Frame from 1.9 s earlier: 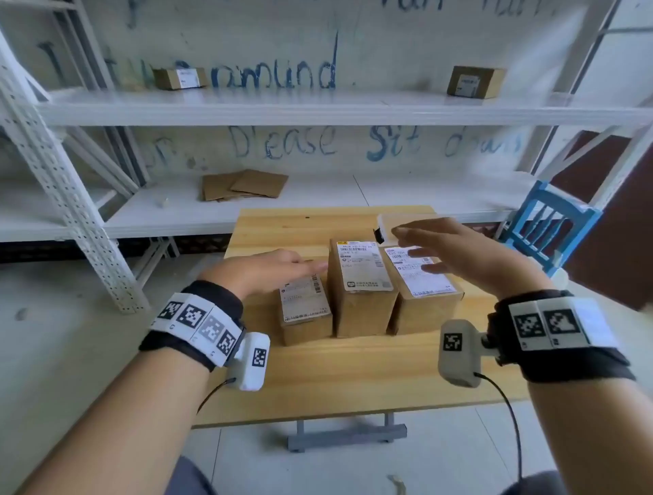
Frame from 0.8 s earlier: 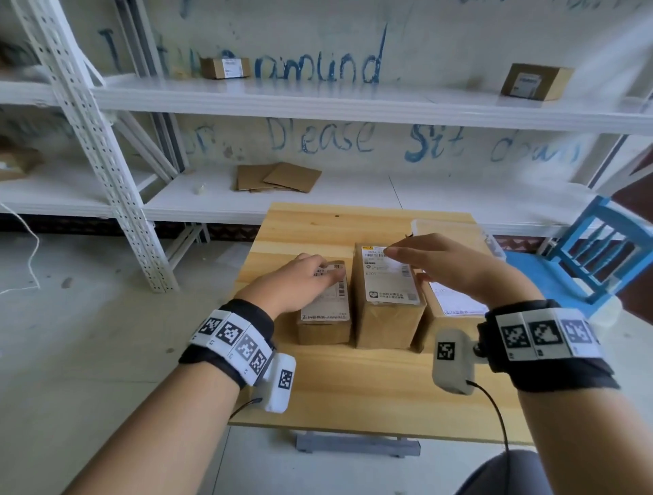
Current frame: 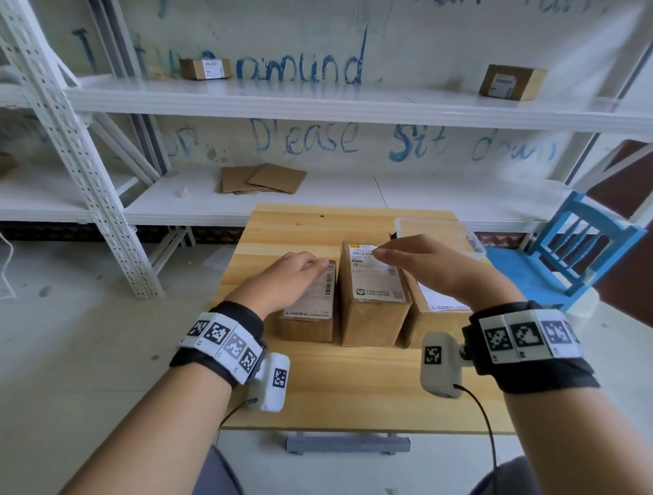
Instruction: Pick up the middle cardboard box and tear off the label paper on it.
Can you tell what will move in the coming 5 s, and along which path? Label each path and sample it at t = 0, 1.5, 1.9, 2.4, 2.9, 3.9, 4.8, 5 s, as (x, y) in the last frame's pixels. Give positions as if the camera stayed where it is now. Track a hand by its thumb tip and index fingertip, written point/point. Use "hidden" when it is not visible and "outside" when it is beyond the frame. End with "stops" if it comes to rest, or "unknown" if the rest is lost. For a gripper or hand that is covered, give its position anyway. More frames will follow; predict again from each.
tall taped cardboard box: (373, 296) (360, 288) (364, 287) (366, 280) (355, 261) (355, 240) (362, 245) (364, 241)
white printed paper label: (375, 274) (363, 268) (363, 266) (366, 256) (352, 234) (348, 215) (355, 226) (356, 222)
left hand: (328, 256)/(323, 260) (376, 301)/(358, 257) (382, 304)/(353, 254) (386, 292)/(356, 245) (369, 264)/(341, 226) (355, 254)/(340, 219) (347, 252)/(344, 231) (343, 246)/(344, 229)
right hand: (375, 249)/(371, 253) (373, 283)/(368, 262) (387, 293)/(363, 263) (394, 294)/(372, 254) (363, 280)/(371, 236) (341, 283)/(373, 217) (330, 281)/(380, 228) (336, 285)/(383, 224)

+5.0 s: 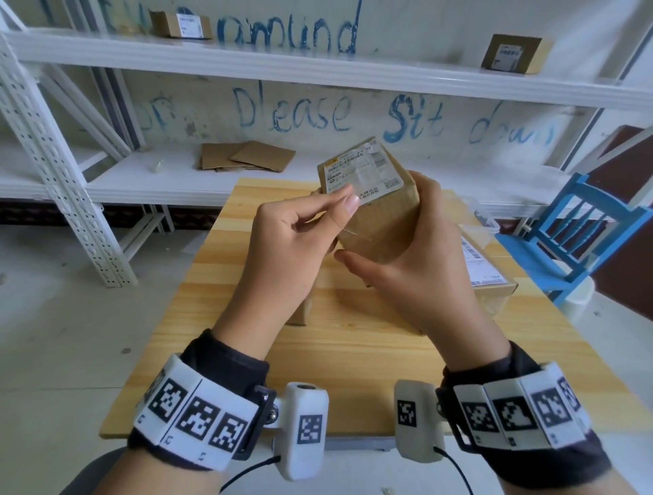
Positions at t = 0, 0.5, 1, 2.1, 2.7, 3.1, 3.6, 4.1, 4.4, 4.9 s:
tall taped cardboard box: (371, 200) (376, 205) (376, 213) (388, 216) (389, 217) (389, 221) (390, 219) (385, 221) (380, 226) (380, 226)
white printed paper label: (362, 173) (366, 179) (360, 186) (375, 193) (375, 193) (373, 199) (375, 195) (370, 193) stops
left hand: (348, 201)/(348, 180) (353, 212)/(354, 197) (349, 218)/(357, 203) (356, 239)/(364, 224) (352, 240)/(364, 225) (354, 249)/(355, 245) (355, 240)/(363, 219) (343, 231)/(351, 228) (336, 226)/(340, 226) (343, 223)/(350, 206)
right hand: (337, 253)/(396, 177) (349, 262)/(399, 177) (353, 269)/(394, 187) (372, 273)/(406, 192) (374, 275)/(408, 191) (373, 279)/(406, 196) (374, 274)/(407, 196) (365, 277)/(398, 200) (355, 280)/(390, 205) (356, 280)/(390, 201)

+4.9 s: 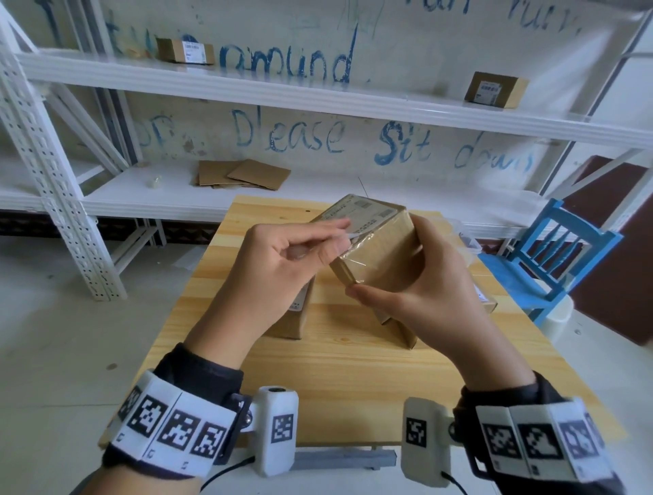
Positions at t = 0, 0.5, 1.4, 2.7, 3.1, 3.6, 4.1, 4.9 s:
tall taped cardboard box: (372, 247) (385, 257) (377, 258) (384, 270) (385, 278) (376, 280) (381, 281) (373, 283)
white printed paper label: (361, 216) (377, 225) (370, 223) (370, 232) (368, 241) (360, 243) (363, 245) (357, 246)
left hand: (339, 244)/(346, 229) (353, 253)/(359, 251) (345, 244)/(352, 239) (345, 243)/(348, 253) (346, 248)/(349, 259) (339, 246)/(346, 254) (345, 243)/(352, 253) (337, 242)/(348, 255)
right hand: (350, 296)/(381, 225) (362, 305)/(393, 237) (357, 313)/(394, 233) (371, 323)/(400, 255) (375, 333)/(400, 266) (367, 333)/(391, 265) (375, 335)/(400, 262) (364, 334)/(388, 266)

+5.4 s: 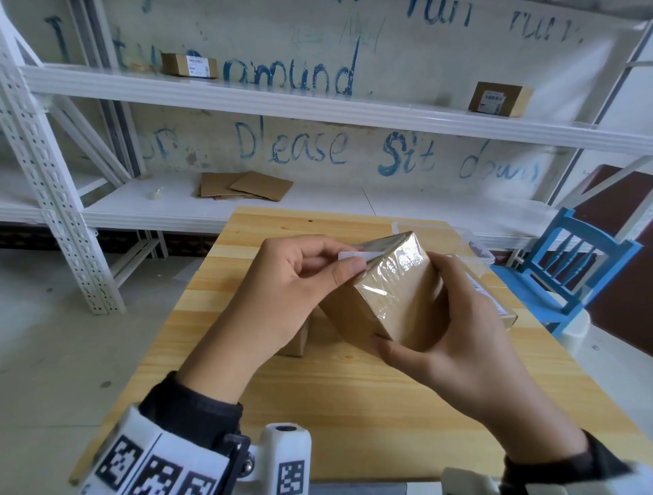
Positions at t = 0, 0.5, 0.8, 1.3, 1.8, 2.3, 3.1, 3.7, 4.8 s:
left hand: (358, 264)/(366, 256) (353, 270)/(351, 279) (352, 267)/(347, 282) (350, 263)/(338, 284) (352, 256)/(338, 281) (350, 257)/(334, 284) (347, 262)/(335, 288) (354, 260)/(342, 287) (351, 258)/(343, 287)
right hand: (374, 351)/(403, 264) (369, 356)/(401, 264) (369, 356)/(399, 268) (366, 358)/(398, 272) (365, 354)/(394, 278) (365, 355)/(399, 280) (367, 358)/(400, 290) (370, 357)/(405, 294) (364, 358)/(402, 296)

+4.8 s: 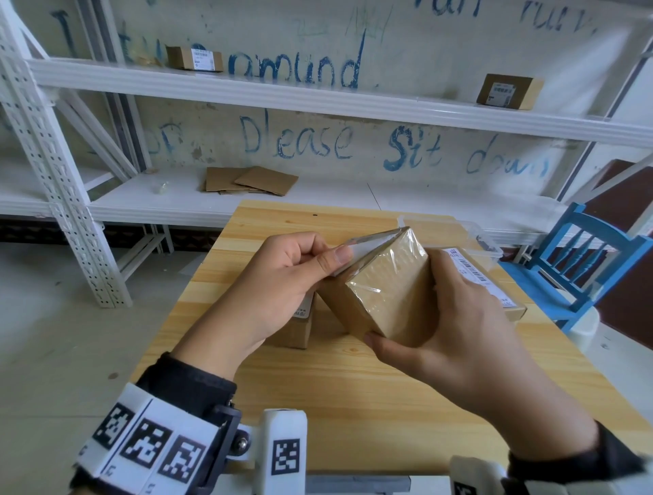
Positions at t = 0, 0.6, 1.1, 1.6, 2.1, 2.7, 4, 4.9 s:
left hand: (356, 247)/(348, 276) (353, 246)/(347, 275) (353, 245)/(348, 272) (353, 250)/(350, 276) (353, 250)/(350, 276) (350, 251)/(344, 276) (355, 237)/(356, 265) (348, 251)/(344, 279)
right hand: (369, 348)/(409, 287) (364, 348)/(407, 285) (368, 349)/(404, 283) (367, 353)/(402, 279) (369, 351)/(405, 279) (370, 348)/(408, 279) (367, 330)/(422, 279) (359, 331)/(403, 265)

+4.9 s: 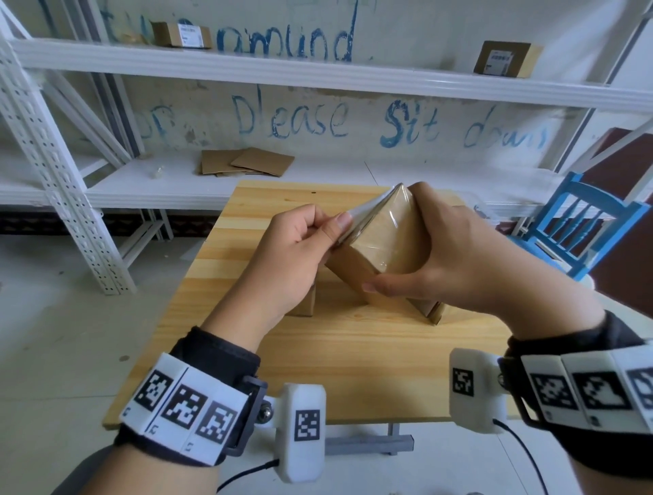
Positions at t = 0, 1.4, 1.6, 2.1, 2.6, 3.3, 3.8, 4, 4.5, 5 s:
left hand: (349, 215)/(347, 242) (363, 209)/(357, 240) (355, 212)/(357, 243) stops
right hand: (363, 287)/(403, 228) (371, 279)/(405, 232) (366, 276)/(396, 219) (368, 278)/(394, 179) (365, 275)/(389, 196) (366, 275)/(394, 208) (364, 273)/(399, 219) (365, 274)/(404, 225) (366, 276)/(419, 237) (370, 276)/(420, 237)

